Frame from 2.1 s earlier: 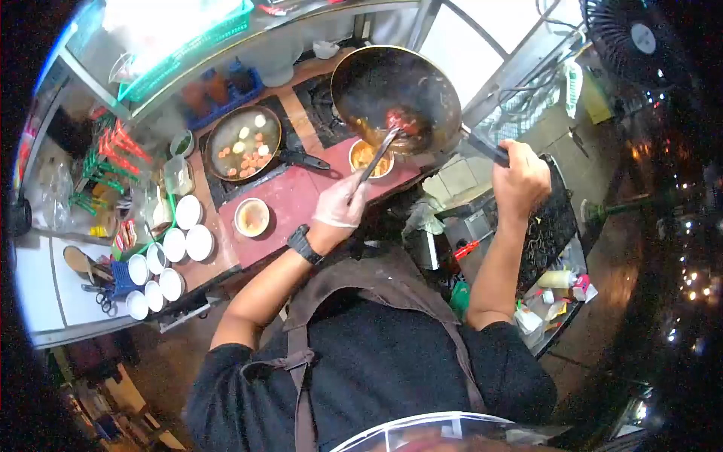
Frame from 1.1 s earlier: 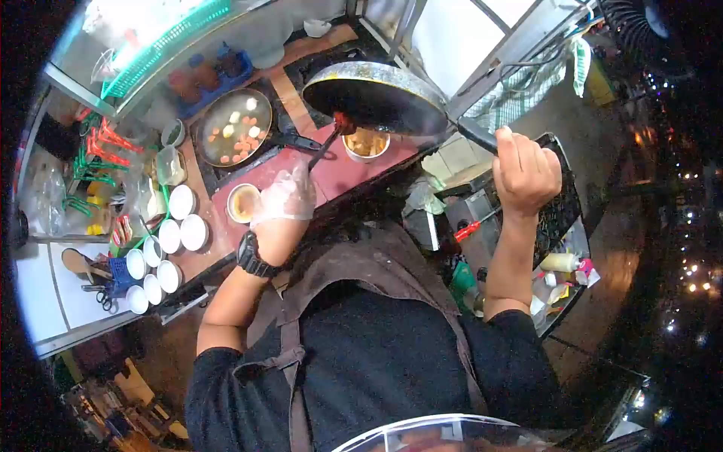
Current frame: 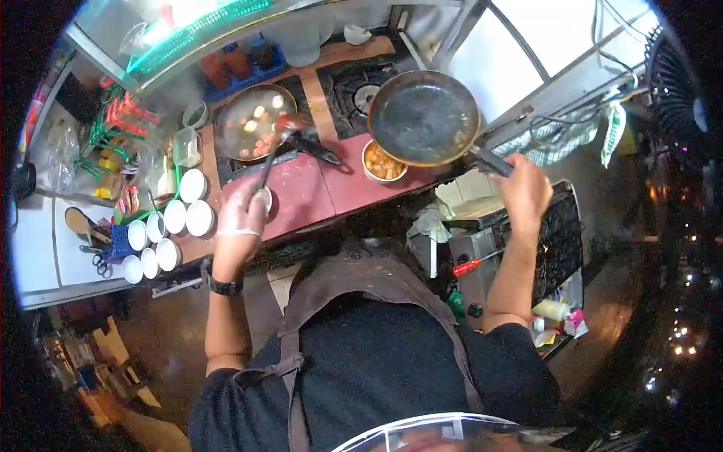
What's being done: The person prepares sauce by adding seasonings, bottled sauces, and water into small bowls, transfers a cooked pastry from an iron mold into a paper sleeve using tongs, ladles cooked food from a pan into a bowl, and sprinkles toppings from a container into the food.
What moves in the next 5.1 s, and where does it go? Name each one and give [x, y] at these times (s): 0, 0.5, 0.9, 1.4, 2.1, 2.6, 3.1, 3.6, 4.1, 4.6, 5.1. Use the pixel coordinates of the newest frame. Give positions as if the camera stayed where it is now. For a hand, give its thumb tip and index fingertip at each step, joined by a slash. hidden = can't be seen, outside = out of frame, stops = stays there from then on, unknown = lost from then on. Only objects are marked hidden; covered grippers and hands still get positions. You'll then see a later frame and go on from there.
dark frying pan with sauce residue: [424, 118] [374, 88] stops
red spatula with dark handle: [272, 153] [280, 132] stops
translucent plastic pitcher: [302, 43] [302, 43] [302, 43] [300, 47] [366, 50] [446, 117] [451, 140] [447, 127] [446, 113] [432, 94] [433, 92]
left hand: [263, 194]/[265, 180] [322, 140]/[311, 143] [332, 138]/[320, 134] [336, 203]/[326, 175] [299, 221]/[299, 218] [302, 223]/[298, 216] [288, 226]/[288, 219] [287, 233]/[293, 235] [302, 235]/[306, 240] [306, 252]/[315, 245] [312, 246]/[318, 243]
right hand: [498, 172]/[506, 161] [427, 129]/[440, 120] [426, 128]/[440, 116] [320, 18]/[318, 4] [392, 33]/[405, 21] [470, 89]/[486, 86] [463, 107]/[479, 103] [460, 94]/[475, 91] [465, 82]/[480, 80] [453, 62]/[469, 60] [449, 56]/[465, 55]

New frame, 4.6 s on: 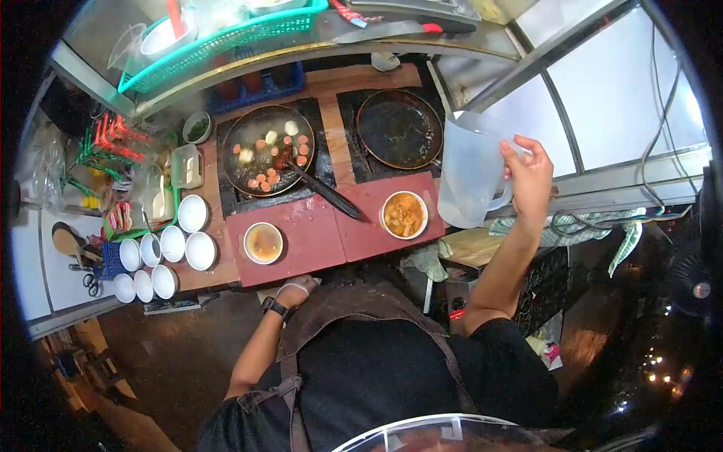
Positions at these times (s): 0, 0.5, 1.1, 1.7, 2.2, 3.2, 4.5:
translucent plastic pitcher: [471, 169] [473, 168] [448, 129] [326, 76] stops
red-capped red sauce bottle: [227, 90] [227, 90] [227, 90] hidden hidden [365, 77] hidden
blue-capped orange-red sauce bottle: [252, 82] [252, 82] [252, 82] hidden hidden [479, 89] hidden
left hand: [309, 288]/[318, 280] [321, 292]/[325, 287] [311, 284]/[317, 283] [217, 118]/[222, 116] [232, 71]/[228, 61] [381, 81]/[361, 62] [200, 83]/[189, 73]
right hand: [503, 143]/[514, 138] [499, 135]/[511, 131] [485, 116]/[491, 105] [349, 40]/[352, 28] [233, 67]/[226, 63] [455, 83]/[478, 72] [162, 176]/[169, 172]

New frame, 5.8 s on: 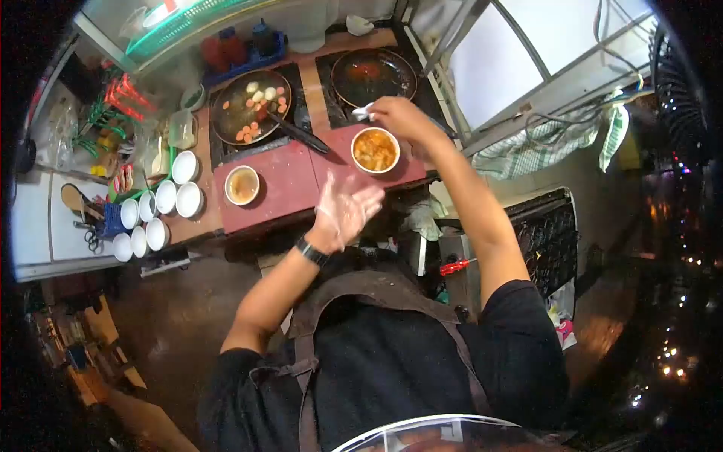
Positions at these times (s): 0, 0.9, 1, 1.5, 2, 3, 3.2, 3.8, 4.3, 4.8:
red spatula with dark handle: [272, 115] [272, 115] [272, 115] [272, 115] [272, 115] [388, 66] [389, 69] [386, 63] [389, 63] [372, 74]
crumpled white tissue: [363, 112] [394, 136] [396, 168] [356, 135] [413, 148] [417, 157] stops
left hand: [329, 172]/[358, 175] [335, 164]/[360, 161] [335, 160]/[364, 157] [326, 164]/[367, 161] [331, 162]/[368, 172] [303, 218]/[318, 227] [299, 228]/[313, 235] [284, 286]/[286, 282] [317, 320]/[311, 318] [317, 326]/[312, 323]
right hand: [376, 116]/[371, 110] [403, 154]/[397, 142] [395, 184]/[392, 171] [358, 111]/[362, 124] [399, 131]/[408, 126] [402, 78]/[407, 79] [408, 68]/[410, 67] [404, 68]/[402, 66] [404, 63]/[405, 58] [392, 75]/[389, 68]

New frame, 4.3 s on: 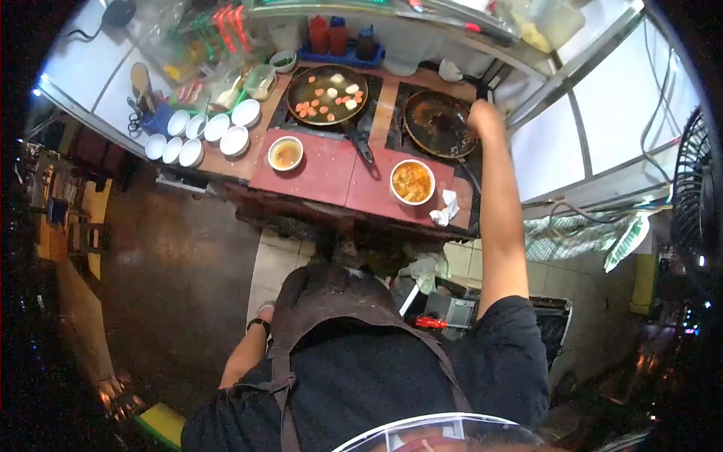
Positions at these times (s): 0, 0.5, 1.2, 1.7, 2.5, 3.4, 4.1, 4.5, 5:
red spatula with dark handle: [461, 115] [442, 118] [469, 154] [469, 154] [469, 154] [469, 154] [469, 154] [469, 154] hidden
clear rectangular topping container: [260, 81] [260, 81] [260, 81] [260, 82] [260, 82] [349, 206] [381, 229] [382, 230] [372, 223]
small clear plastic spoon: hidden hidden hidden hidden hidden [351, 202] [386, 219] [396, 218] [435, 176]
left hand: [285, 308]/[280, 305] [281, 313]/[279, 309] [247, 249]/[249, 245] [237, 244]/[237, 241] [230, 250]/[230, 250] [345, 233]/[343, 166] [375, 259]/[391, 191] [376, 261]/[388, 192] unknown
right hand: [472, 119]/[476, 116] [458, 125]/[458, 118] [416, 358]/[405, 360] [426, 314]/[423, 320] [251, 82]/[262, 82] [369, 195]/[367, 187] [406, 213]/[404, 204] [411, 205]/[410, 201] [455, 171]/[453, 169]

